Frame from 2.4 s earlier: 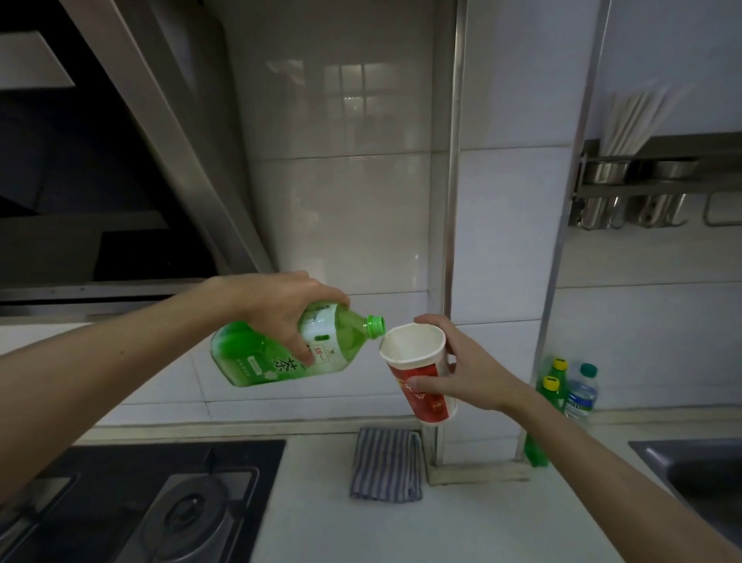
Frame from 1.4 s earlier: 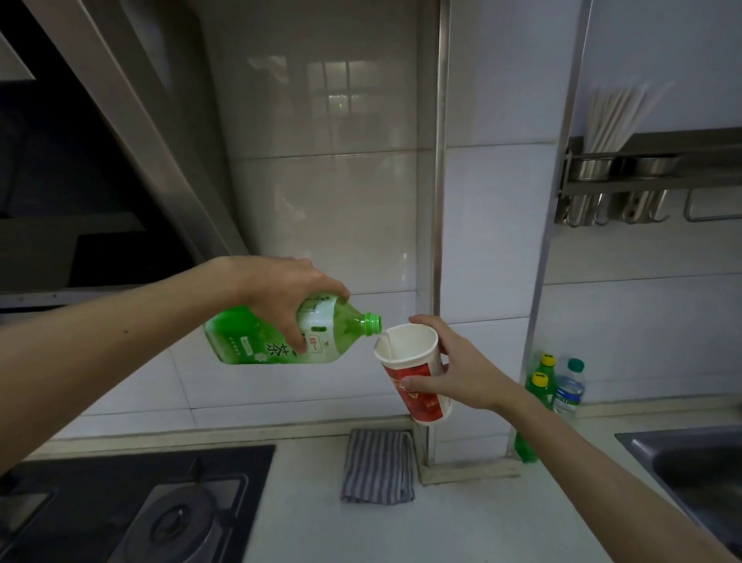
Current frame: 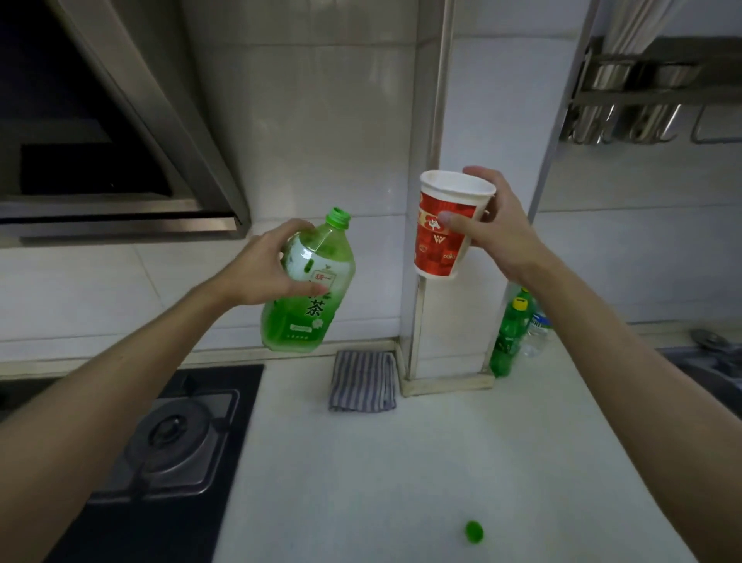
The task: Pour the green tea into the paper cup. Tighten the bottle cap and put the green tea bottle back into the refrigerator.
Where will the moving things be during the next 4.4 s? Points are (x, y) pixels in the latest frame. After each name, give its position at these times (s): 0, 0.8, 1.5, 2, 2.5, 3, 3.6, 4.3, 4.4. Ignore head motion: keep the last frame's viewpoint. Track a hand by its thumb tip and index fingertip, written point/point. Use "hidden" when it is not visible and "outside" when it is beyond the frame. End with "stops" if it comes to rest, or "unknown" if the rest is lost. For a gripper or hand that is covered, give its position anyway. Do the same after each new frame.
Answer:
green tea bottle: (308, 286) (330, 341) (348, 396) (358, 440) (368, 462) (362, 470) (357, 474) stops
red and white paper cup: (448, 223) (437, 272) (447, 339) (441, 368) (435, 383) (433, 385) stops
green bottle cap: (474, 532) (474, 532) (474, 532) (474, 532) (474, 532) (474, 532) (474, 532) (462, 519) (449, 495)
left hand: (327, 294)/(320, 235) (346, 351)/(332, 298) (359, 409)/(343, 359) (370, 458)/(352, 407) (374, 484)/(362, 434) (369, 493)/(357, 441) (365, 499)/(352, 446) stops
right hand: (441, 219)/(462, 175) (432, 279)/(454, 230) (446, 355)/(457, 315) (441, 390)/(451, 353) (432, 405)/(443, 371) (428, 407)/(442, 373) (463, 467)/(484, 436) (454, 526)/(460, 515) (442, 506)/(443, 489)

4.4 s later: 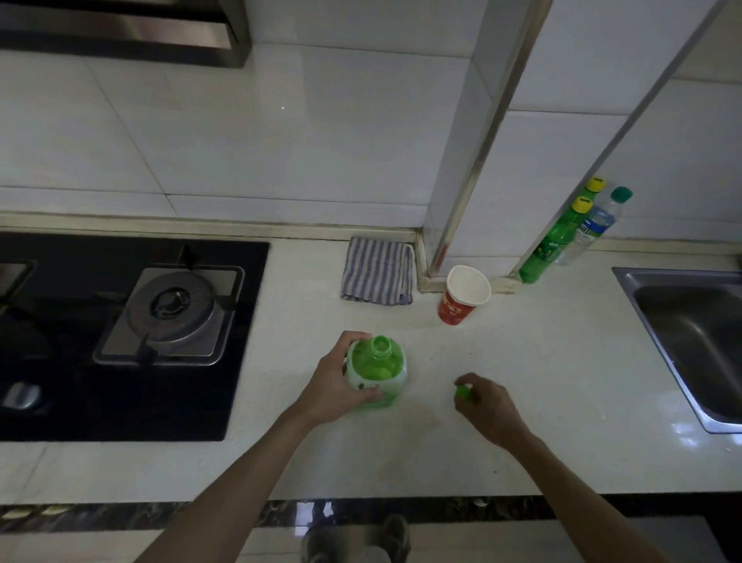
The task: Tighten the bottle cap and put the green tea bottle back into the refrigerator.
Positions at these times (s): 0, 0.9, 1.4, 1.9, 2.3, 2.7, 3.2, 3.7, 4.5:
green bottle cap: (463, 392) (383, 342) stops
right hand: (455, 401)/(457, 386) (380, 348)/(369, 331) (383, 355)/(358, 342) (368, 351)/(366, 329) (362, 331)/(381, 318) (372, 351)/(364, 327) (382, 353)/(362, 327) (366, 359)/(362, 321) (373, 352)/(368, 328)

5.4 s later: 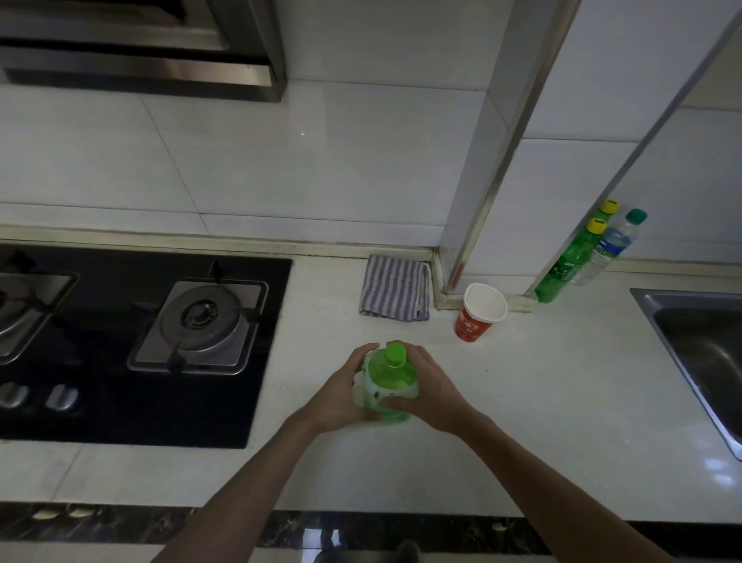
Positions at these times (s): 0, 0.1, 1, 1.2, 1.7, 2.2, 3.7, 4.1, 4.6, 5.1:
green tea bottle: (390, 382) (384, 380) (235, 218) (191, 208) (55, 247) outside hidden hidden hidden hidden
green bottle cap: (395, 352) (388, 348) (222, 111) (163, 79) outside hidden hidden hidden hidden hidden
left hand: (390, 419)/(382, 351) (372, 421)/(363, 356) (177, 240)/(234, 257) (126, 236)/(193, 252) outside/(86, 298) outside unknown
right hand: (379, 404)/(386, 347) (374, 400)/(382, 344) (221, 218)/(229, 144) (172, 205)/(171, 114) (13, 239)/outside unknown

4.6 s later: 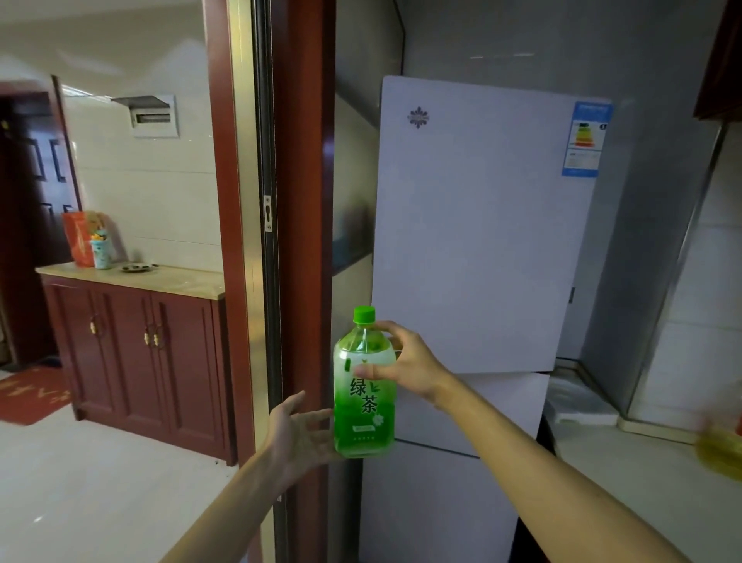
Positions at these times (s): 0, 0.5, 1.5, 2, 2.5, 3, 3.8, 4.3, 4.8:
green tea bottle: (364, 387) (354, 339) (354, 322) (350, 323) (354, 328) (351, 332) (356, 342) (376, 361) (385, 375)
green bottle cap: (364, 315) (355, 286) (351, 277) (342, 281) (352, 285) (346, 286) (360, 295) (386, 303) (394, 306)
white upper refrigerator door: (481, 230) (481, 230) (481, 230) (481, 230) (481, 230) (481, 219) (490, 234) (499, 229) (509, 230)
left hand: (314, 396)/(339, 419) (318, 349)/(341, 371) (329, 330)/(345, 346) (332, 333)/(349, 342) (328, 336)/(344, 352) (328, 340)/(347, 355) (320, 348)/(339, 369) (326, 363)/(351, 385) (322, 380)/(351, 403)
right hand: (357, 372)/(366, 330) (350, 328)/(357, 300) (349, 309)/(352, 288) (346, 313)/(344, 290) (351, 318)/(354, 292) (342, 318)/(370, 276) (350, 334)/(379, 284) (375, 350)/(403, 290) (380, 358)/(420, 298)

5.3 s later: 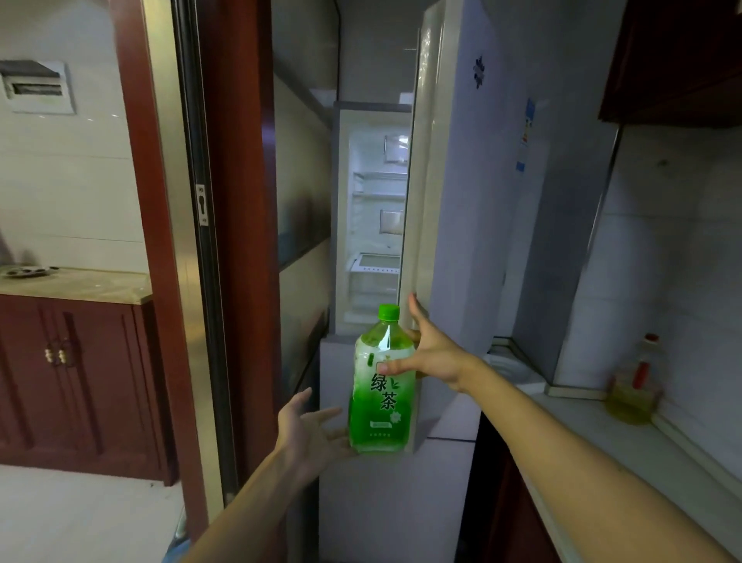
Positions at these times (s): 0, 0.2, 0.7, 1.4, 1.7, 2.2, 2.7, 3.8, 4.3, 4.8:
green tea bottle: (384, 384) (406, 393) (443, 400) (383, 347) (376, 327) (387, 300) (400, 279) (402, 260) (399, 243) (399, 239)
green bottle cap: (388, 312) (414, 318) (452, 321) (386, 281) (379, 268) (390, 251) (402, 237) (405, 225) (402, 212) (402, 210)
white upper refrigerator door: (470, 221) (479, 225) (544, 240) (605, 262) stops
left hand: (323, 390)/(350, 411) (340, 395)/(369, 418) (373, 401)/(402, 424) (335, 352)/(361, 375) (333, 336)/(358, 357) (349, 310)/(368, 330) (365, 289)/(380, 306) (372, 268)/(385, 283) (372, 255)/(384, 266) (371, 248)/(383, 258)
right hand: (379, 374)/(412, 297) (401, 385)/(436, 303) (442, 391)/(480, 303) (377, 336)/(388, 302) (372, 316)/(385, 283) (384, 290)/(393, 264) (396, 271)/(401, 248) (401, 253)/(406, 237) (399, 237)/(404, 222) (398, 232)/(403, 219)

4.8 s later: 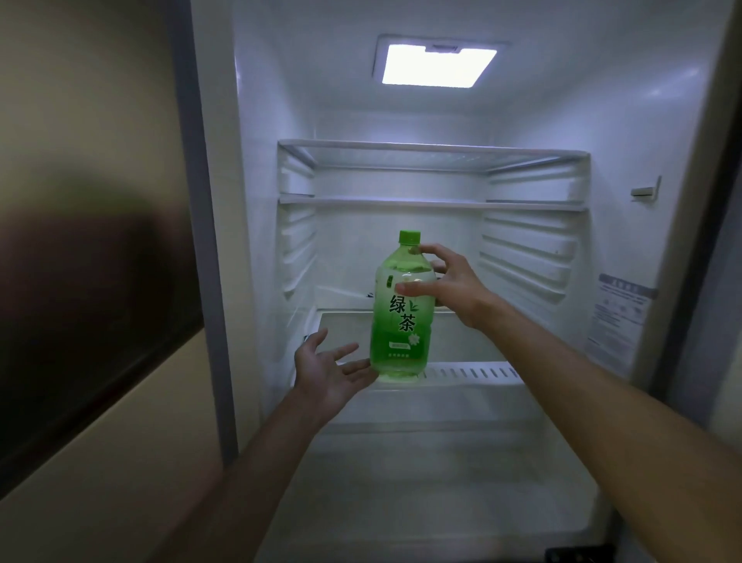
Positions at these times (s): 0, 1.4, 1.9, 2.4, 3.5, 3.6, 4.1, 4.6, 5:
green tea bottle: (402, 310) (394, 295) stops
left hand: (334, 330)/(363, 346) (335, 320)/(358, 336) (366, 337)/(360, 331) (379, 374)/(359, 348) (375, 553)/(338, 464) outside/(328, 485) outside outside unknown
right hand: (399, 292)/(408, 255) (389, 281)/(400, 250) (391, 284)/(413, 257) (416, 367)/(435, 324) (456, 554)/(468, 435) outside/(474, 452) outside/(527, 543) outside unknown

